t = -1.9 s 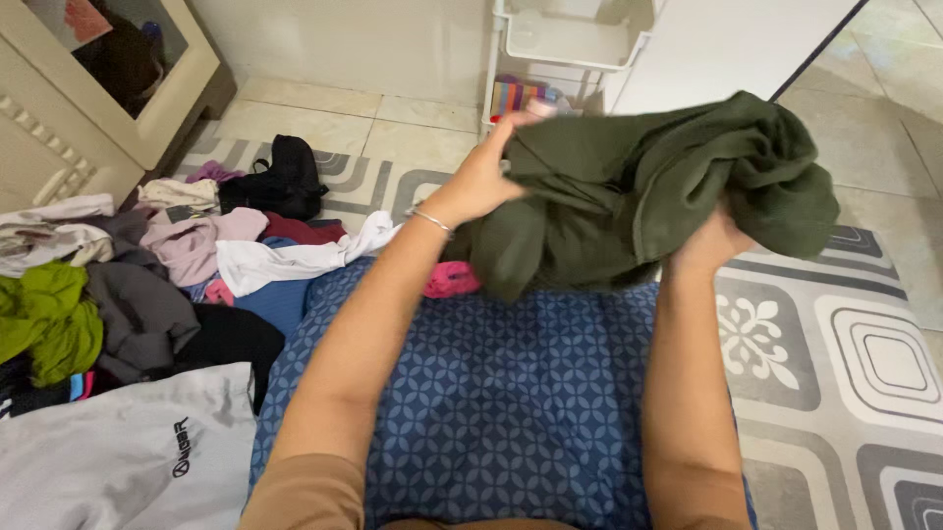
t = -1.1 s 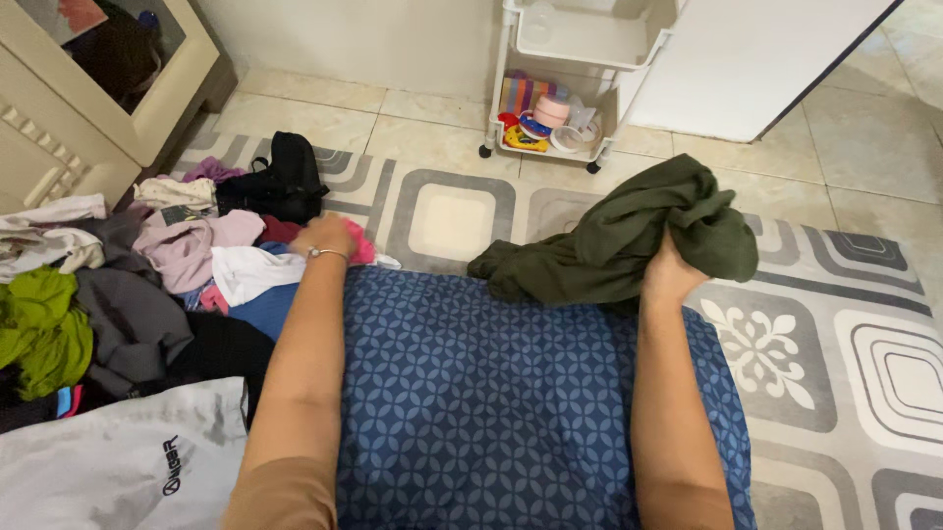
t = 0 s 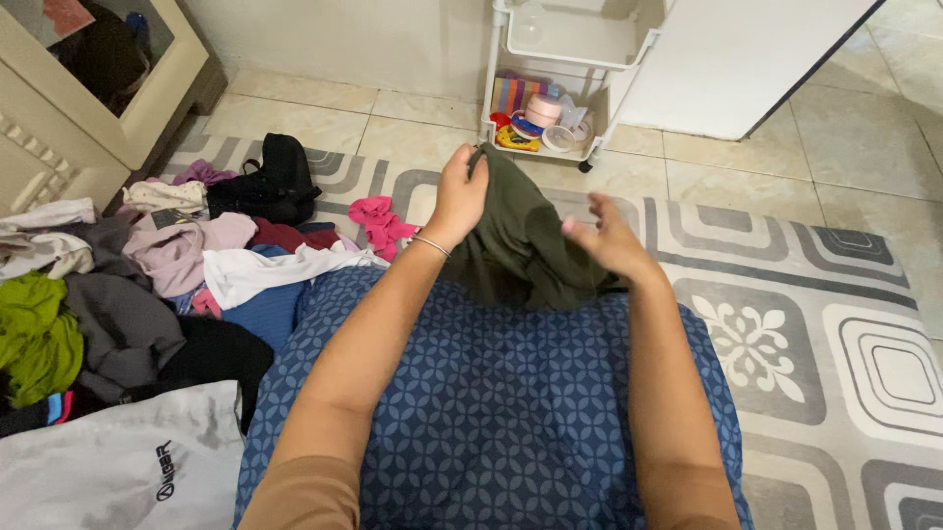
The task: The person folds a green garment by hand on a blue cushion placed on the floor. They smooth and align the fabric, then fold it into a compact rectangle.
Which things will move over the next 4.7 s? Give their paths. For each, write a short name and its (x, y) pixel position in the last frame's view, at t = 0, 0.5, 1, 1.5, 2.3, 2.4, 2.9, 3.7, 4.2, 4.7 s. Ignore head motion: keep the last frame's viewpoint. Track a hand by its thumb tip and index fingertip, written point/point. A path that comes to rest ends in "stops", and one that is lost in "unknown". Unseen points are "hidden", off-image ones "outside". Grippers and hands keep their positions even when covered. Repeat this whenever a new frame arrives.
dark green garment: (519, 243) (511, 238) (609, 133) (505, 211) (517, 203) (531, 186) (573, 145) (517, 229) (494, 211) (476, 217)
left hand: (482, 158)/(482, 160) (482, 165)/(476, 169) (517, 247)/(510, 170) (466, 162)/(492, 165) (389, 167)/(389, 168) (380, 154)/(379, 163) (427, 127)/(414, 123) (489, 156)/(511, 165) (467, 142)/(474, 130) (510, 217)/(506, 227)
right hand: (565, 225)/(594, 192) (553, 268)/(572, 230) (703, 99)/(651, 69) (581, 201)/(593, 210) (715, 168)/(677, 143) (762, 135)/(723, 102) (835, 18)/outside (555, 208)/(548, 176) (541, 226)/(532, 220) (557, 194)/(539, 193)

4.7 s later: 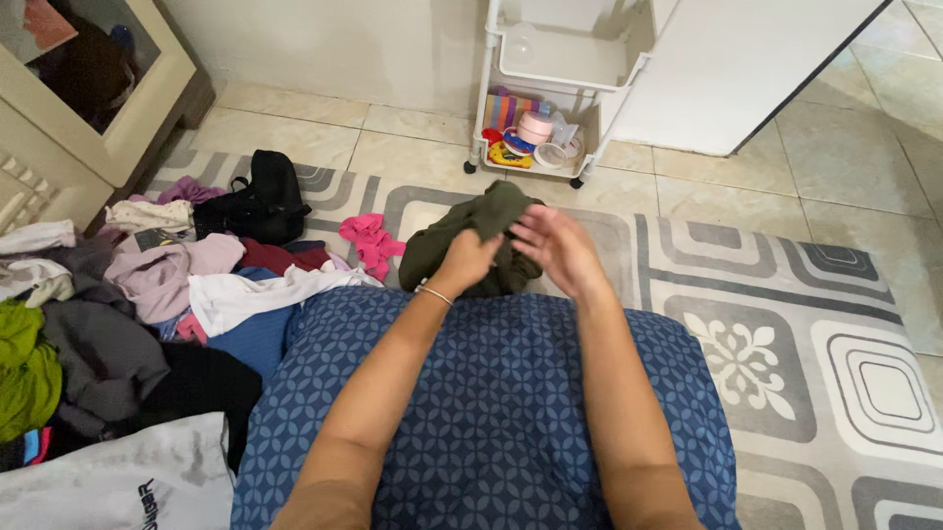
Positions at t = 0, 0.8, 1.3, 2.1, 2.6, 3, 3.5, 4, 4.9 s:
dark green garment: (471, 236) (478, 252) (486, 260) (495, 269) (516, 269) (495, 274) (516, 282) (534, 266) (478, 273)
left hand: (505, 235)/(501, 245) (518, 249)/(506, 223) (499, 254)/(488, 217) (515, 250)/(484, 192) (470, 244)/(490, 245) (459, 231)/(481, 228) (491, 268)/(483, 240) (507, 274)/(487, 241) (436, 257)/(458, 251)
right hand: (553, 215)/(534, 213) (479, 307)/(478, 294) (515, 250)/(508, 238) (506, 247)/(516, 240) (585, 231)/(555, 226) (528, 256)/(564, 209) (586, 232)/(554, 220) (612, 231)/(572, 208) (503, 282)/(543, 210)

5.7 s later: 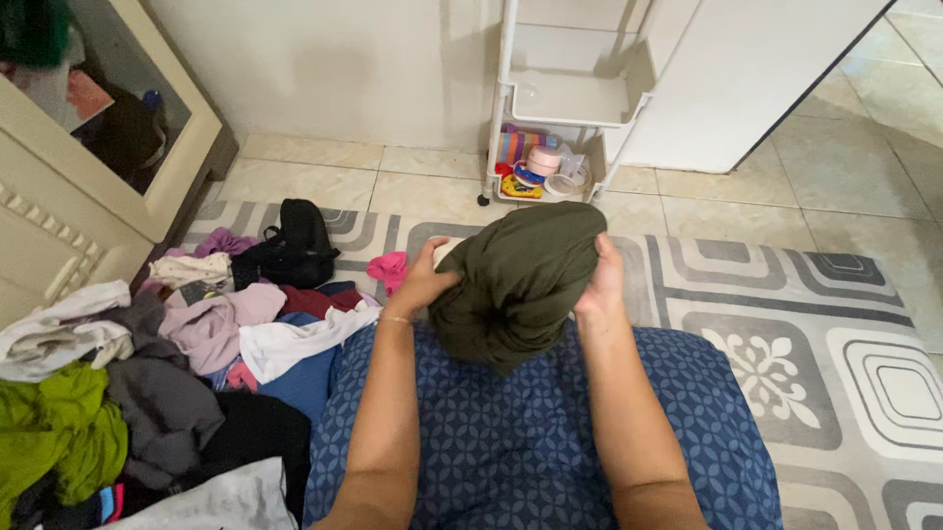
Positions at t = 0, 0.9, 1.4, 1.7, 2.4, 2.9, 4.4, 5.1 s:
dark green garment: (516, 283) (509, 293) (553, 284) (578, 285) (512, 284) (505, 275) (548, 281) (527, 270)
left hand: (462, 268)/(444, 234) (470, 236)/(505, 237) (475, 272)/(446, 249) (557, 308)/(553, 255) (474, 212)/(500, 220) (463, 195)/(493, 197) (518, 305)/(496, 263) (494, 236)/(490, 208)
right hand: (596, 225)/(564, 216) (536, 295)/(554, 257) (678, 201)/(643, 200) (653, 195)/(616, 201) (538, 309)/(547, 275) (543, 315)/(549, 269) (604, 230)/(572, 230) (579, 277)/(577, 266)

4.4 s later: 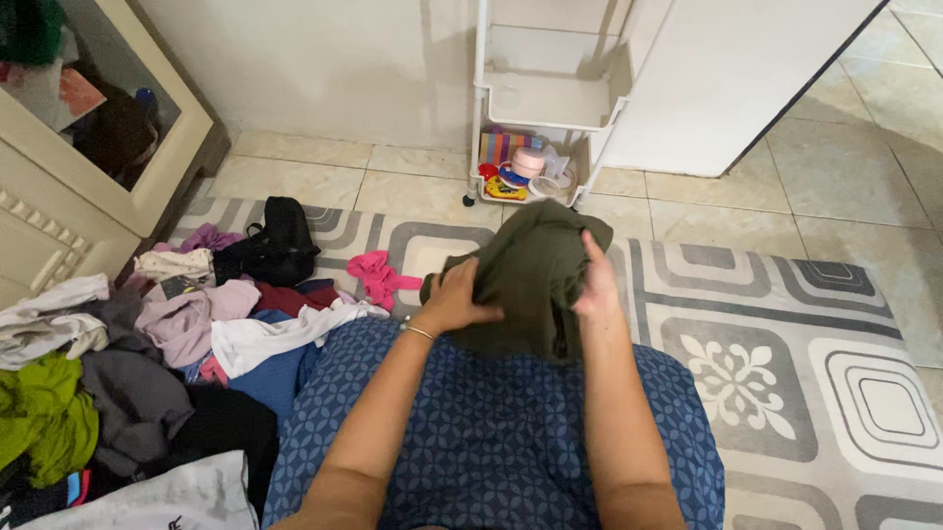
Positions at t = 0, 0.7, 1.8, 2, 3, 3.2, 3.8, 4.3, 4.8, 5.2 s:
dark green garment: (526, 283) (503, 271) (523, 285) (521, 290) (512, 296) (505, 290) (566, 248) (492, 284) (502, 313) (515, 285)
left hand: (495, 306)/(475, 263) (467, 237)/(466, 209) (519, 306)/(509, 281) (492, 276)/(495, 265) (467, 253)/(473, 250) (492, 244)/(502, 230) (487, 289)/(480, 287) (373, 231)/(415, 224) (478, 275)/(496, 271) (443, 253)/(463, 238)
right hand: (582, 233)/(551, 232) (558, 279)/(557, 267) (584, 253)/(547, 242) (578, 257)/(557, 253) (599, 252)/(596, 249) (514, 311)/(536, 272) (629, 223)/(599, 200) (597, 231)/(596, 236) (513, 284)/(510, 268) (601, 234)/(606, 228)

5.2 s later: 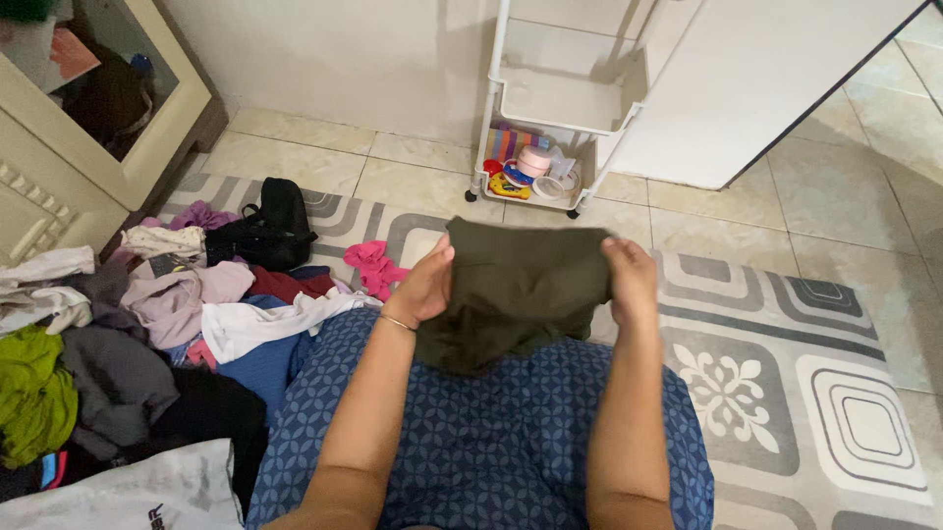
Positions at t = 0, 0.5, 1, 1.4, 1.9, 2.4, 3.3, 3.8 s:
dark green garment: (519, 287) (518, 304) (490, 301) (492, 286) (494, 289) (504, 272) (516, 280) (534, 288)
left hand: (449, 250)/(469, 236) (508, 300)/(513, 285) (466, 260)/(468, 276) (451, 261)/(468, 241) (443, 253)/(474, 248) (403, 224)/(445, 219) (473, 240)/(453, 259) (473, 264)/(473, 240)
right hand: (609, 241)/(612, 236) (563, 268)/(560, 254) (522, 292)/(526, 272) (530, 282)/(527, 268) (522, 274)/(541, 258) (583, 259)/(576, 249) (573, 263)/(622, 229) (600, 260)/(607, 260)

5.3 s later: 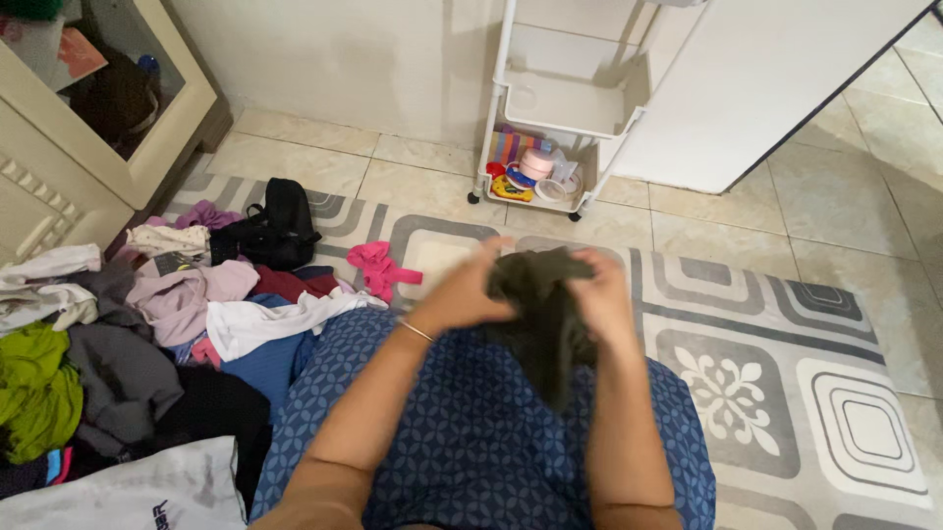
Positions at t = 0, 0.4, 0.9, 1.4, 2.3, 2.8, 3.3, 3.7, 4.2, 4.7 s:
dark green garment: (542, 312) (517, 301) (495, 299) (542, 280) (552, 331) (519, 308) (523, 285) (525, 293) (503, 284) (535, 279)
left hand: (507, 309)/(504, 247) (512, 278)/(514, 267) (468, 243)/(472, 248) (519, 294)/(465, 231) (524, 310)/(522, 294) (501, 276)/(483, 270) (491, 272)/(469, 226) (511, 258)/(510, 237) (472, 232)/(462, 216) (408, 222)/(401, 208)
right hand: (562, 277)/(561, 262) (538, 350)/(558, 263) (536, 300)/(546, 278) (591, 250)/(601, 247) (555, 296)/(552, 295) (548, 310)/(565, 308) (565, 285)/(578, 284) (558, 291)/(570, 273) (584, 299)/(583, 277) (703, 267)/(713, 269)

